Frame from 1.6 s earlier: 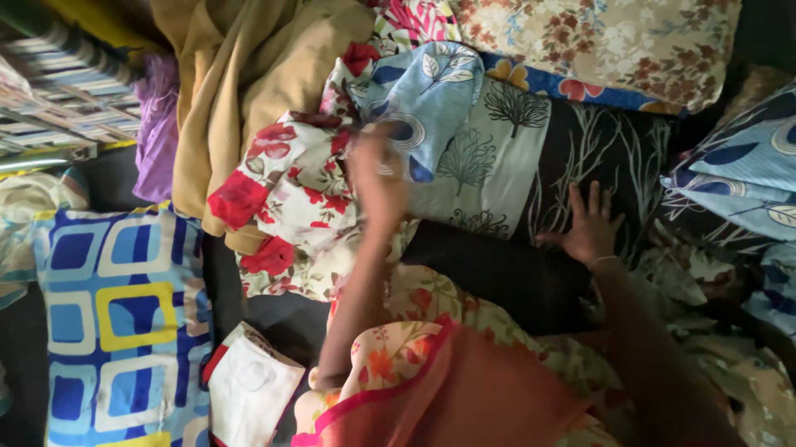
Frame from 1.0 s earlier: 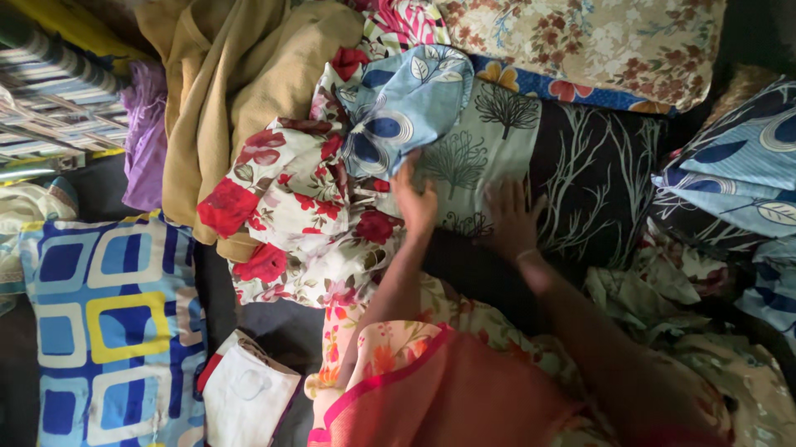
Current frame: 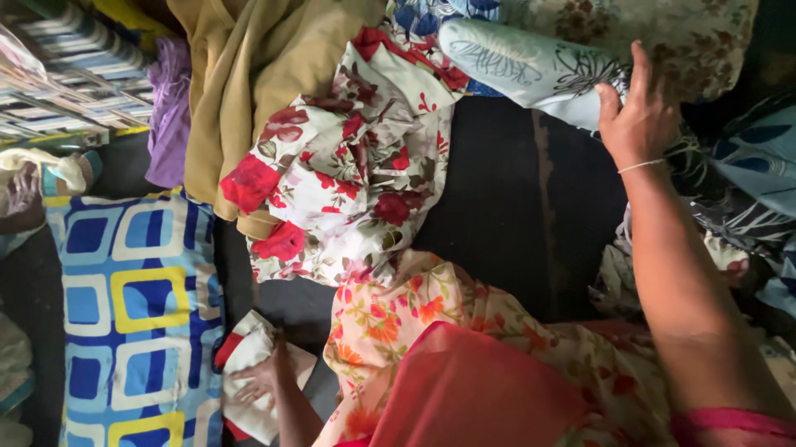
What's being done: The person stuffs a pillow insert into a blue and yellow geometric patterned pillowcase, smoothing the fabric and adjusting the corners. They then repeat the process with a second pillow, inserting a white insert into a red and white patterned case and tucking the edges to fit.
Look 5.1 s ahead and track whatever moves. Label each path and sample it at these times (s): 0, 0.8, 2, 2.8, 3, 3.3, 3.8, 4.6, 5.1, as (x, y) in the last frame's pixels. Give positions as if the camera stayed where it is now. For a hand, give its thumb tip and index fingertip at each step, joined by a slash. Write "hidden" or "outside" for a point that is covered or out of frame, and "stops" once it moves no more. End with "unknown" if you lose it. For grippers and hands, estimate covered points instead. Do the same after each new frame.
grey and black tree-print pillow: (585, 89) (611, 219) stops
red pillowcase with white plaid border: (259, 376) (463, 102) (648, 127) (574, 114) (585, 112) (548, 160) (607, 154) (675, 192) (642, 180)
white and purple butterfly pillowcase: hidden (441, 192) (443, 106) (310, 117) (327, 122) stops
left hand: (259, 340)/(236, 352) (387, 128)/(404, 118) (398, 114)/(430, 90) (236, 179)/(185, 205) (398, 147)/(382, 129) (510, 147)/(532, 145) (495, 157)/(514, 150) (620, 176)/(640, 147) (511, 123)/(508, 127)
right hand: (602, 90)/(639, 53) (552, 230)/(555, 204) (689, 137)/(657, 118) (611, 116)/(594, 98) (590, 147)/(583, 125) (573, 212)/(567, 184) (670, 180)/(677, 165) (722, 197)/(724, 192) (762, 228)/(761, 209)

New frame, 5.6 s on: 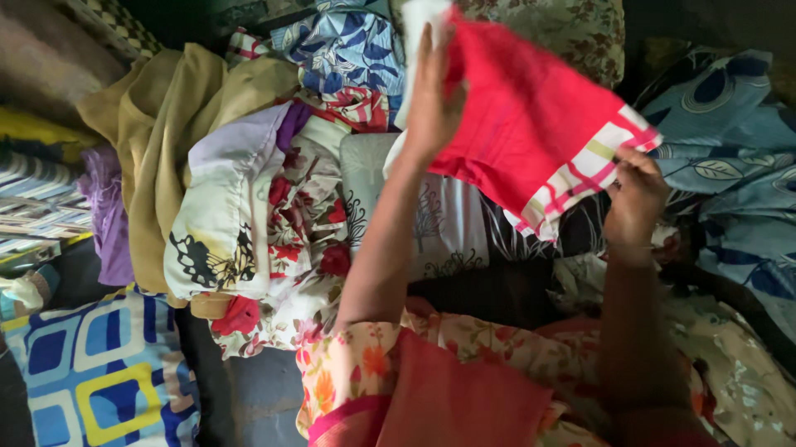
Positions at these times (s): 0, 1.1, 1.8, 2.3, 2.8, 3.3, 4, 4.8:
grey and black tree-print pillow: (479, 217) (479, 217) (479, 217) (479, 217) (479, 217) (479, 217) (475, 185) (643, 167)
red pillowcase with white plaid border: (529, 124) (541, 121) (495, 110) (491, 100) (360, 118) (367, 113) (388, 103) (437, 112)
left hand: (462, 84)/(451, 42) (512, 126)/(516, 112) (342, 112)/(343, 95) (235, 206)/(237, 199) (172, 205)/(178, 198) (231, 200)/(231, 200) (379, 190)/(346, 160) (474, 228)/(459, 220)
right hand: (616, 162)/(627, 150) (601, 167)/(621, 137) (657, 177)/(672, 158) (763, 85)/(739, 96) outside (512, 236)/(513, 252) (525, 207)/(505, 212) (704, 134)/(704, 134)

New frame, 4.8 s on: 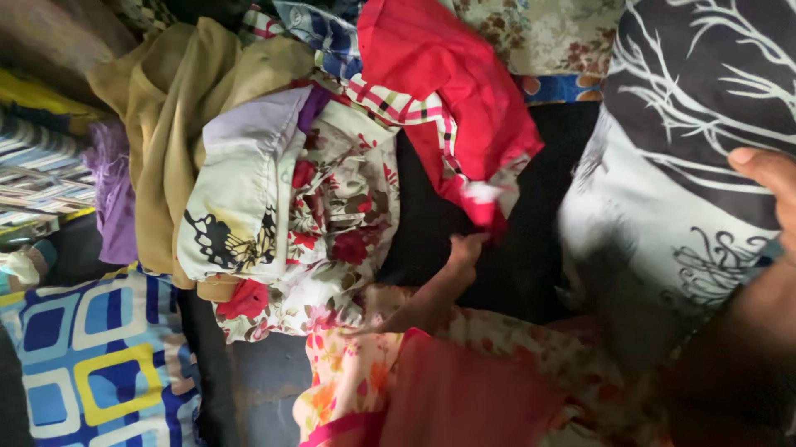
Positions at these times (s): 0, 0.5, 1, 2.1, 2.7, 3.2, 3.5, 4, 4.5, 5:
grey and black tree-print pillow: (684, 174) (700, 174) (705, 164) (591, 199) (592, 172) (589, 169) (560, 172) (527, 179) (497, 174) (473, 177)
red pillowcase with white plaid border: (454, 106) (453, 106) (439, 126) (425, 84) (423, 76) (417, 76) (411, 74) (411, 73) (398, 95) (391, 98)
left hand: (484, 226)/(469, 218) (496, 187)/(481, 144) (435, 247)/(458, 226) (402, 156)/(387, 110) (412, 163)/(424, 107) (420, 172)/(429, 111) (425, 178)/(429, 115) (461, 184)/(473, 128) (430, 205)/(440, 175) (429, 191)/(426, 157)
right hand: (731, 143)/(730, 143) (756, 201)/(740, 216) (708, 199)/(720, 196) (649, 246)/(646, 213) (560, 215)/(566, 183) (518, 186)/(528, 143) (498, 190)/(505, 143) (460, 166)/(474, 136) (450, 226)/(450, 189) (563, 195)/(589, 186)

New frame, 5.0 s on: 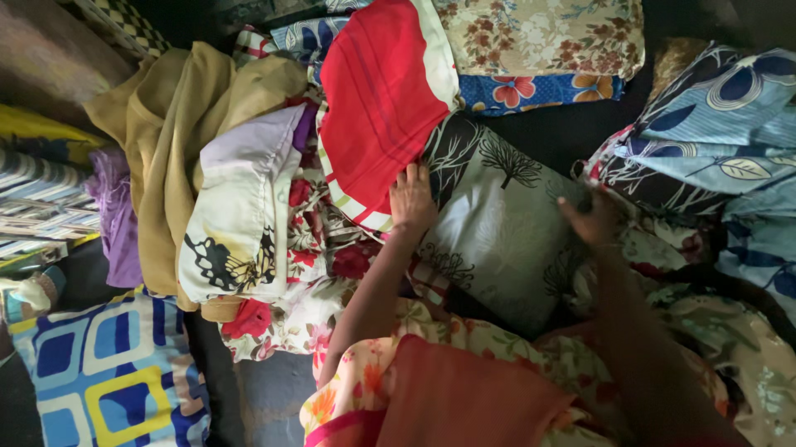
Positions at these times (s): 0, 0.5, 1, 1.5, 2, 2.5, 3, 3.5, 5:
grey and black tree-print pillow: (466, 186) (459, 187) (458, 169) (455, 167) (451, 163) (457, 163) (453, 163) (507, 155) (526, 132)
red pillowcase with white plaid border: (383, 109) (372, 104) (360, 95) (345, 94) (342, 96) (345, 97) (356, 97) (409, 80) (431, 74)
left hand: (425, 199)/(420, 166) (417, 136)/(421, 111) (384, 139)/(385, 110) (373, 117)/(380, 69) (408, 61)/(408, 57) (383, 84)/(391, 47) (423, 85)/(430, 76) (494, 82)/(500, 73) (429, 183)/(427, 189)
right hand: (560, 198)/(585, 188) (595, 211)/(585, 193) (595, 205)/(601, 183) (588, 212)/(595, 176) (585, 216)/(590, 187) (582, 219)/(584, 183) (581, 222)/(586, 186) (609, 201)/(616, 180) (648, 164)/(637, 152)

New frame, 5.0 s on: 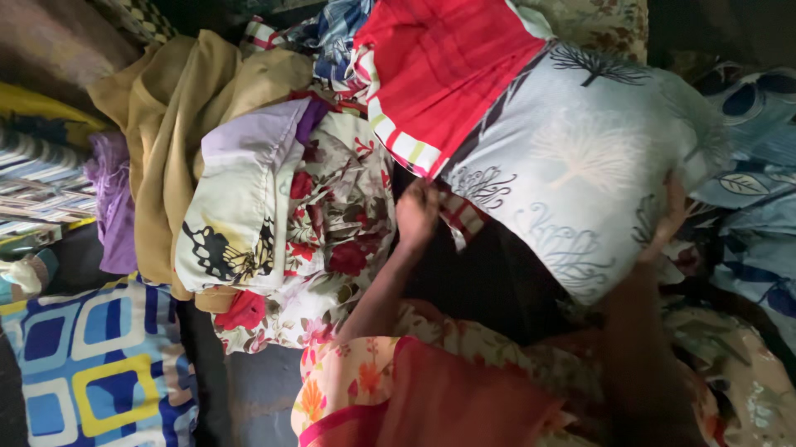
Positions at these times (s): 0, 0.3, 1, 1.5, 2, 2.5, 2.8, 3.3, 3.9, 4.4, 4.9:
grey and black tree-print pillow: (535, 137) (549, 138) (541, 157) (534, 167) (502, 165) (465, 163) (470, 164) (471, 165) (463, 152) (449, 155) (460, 151)
red pillowcase with white plaid border: (442, 75) (443, 81) (428, 69) (420, 84) (408, 81) (377, 111) (375, 117) (367, 115) (358, 105) (356, 105) (368, 97)
left hand: (435, 184)/(432, 190) (478, 192)/(471, 204) (474, 169)/(469, 174) (485, 188)/(483, 188) (480, 184)/(479, 178) (432, 230)/(428, 217) (449, 203)/(443, 202) (437, 128)/(438, 88) (439, 103)/(432, 71) (397, 93)/(403, 46) (455, 62)/(459, 56)
right hand: (657, 173)/(646, 161) (660, 171)/(654, 153) (491, 189)/(485, 162) (473, 191)/(477, 164) (435, 164)/(437, 142) (481, 209)/(498, 177) (548, 207)/(566, 186) (563, 236)/(561, 210) (555, 232)/(567, 225) (550, 236)/(559, 226) (557, 239)/(566, 225)

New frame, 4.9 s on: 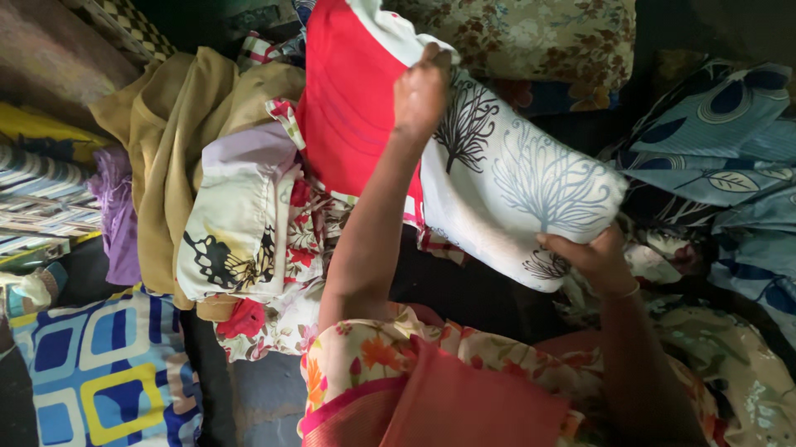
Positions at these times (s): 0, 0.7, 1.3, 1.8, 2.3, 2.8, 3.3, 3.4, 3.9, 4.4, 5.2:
grey and black tree-print pillow: (448, 155) (519, 150) (499, 147) (487, 142) (508, 129) (485, 143) (475, 145) (481, 143) (496, 148) (513, 174) (515, 183)
red pillowcase with white plaid border: (358, 106) (433, 78) (441, 83) (444, 69) (445, 75) (410, 93) (404, 97) (405, 95) (387, 90) (387, 104) (375, 127)
left hand: (442, 70)/(445, 65) (482, 161)/(468, 124) (443, 189)/(443, 188) (410, 157)/(418, 157) (439, 163)/(450, 170) (439, 203)/(444, 201) (421, 198)/(405, 191) (422, 195)/(415, 194) (438, 159)/(448, 157) (482, 150)/(475, 149) (488, 168)/(479, 168)
right hand: (544, 239)/(552, 225) (579, 194)/(589, 180) (557, 231)/(561, 199) (567, 197)/(525, 195) (585, 204)/(561, 193) (541, 206)/(529, 199) (547, 197)/(535, 188) (550, 196)/(536, 186) (584, 193)/(575, 180) (483, 212)/(471, 189) (471, 168)/(457, 172)

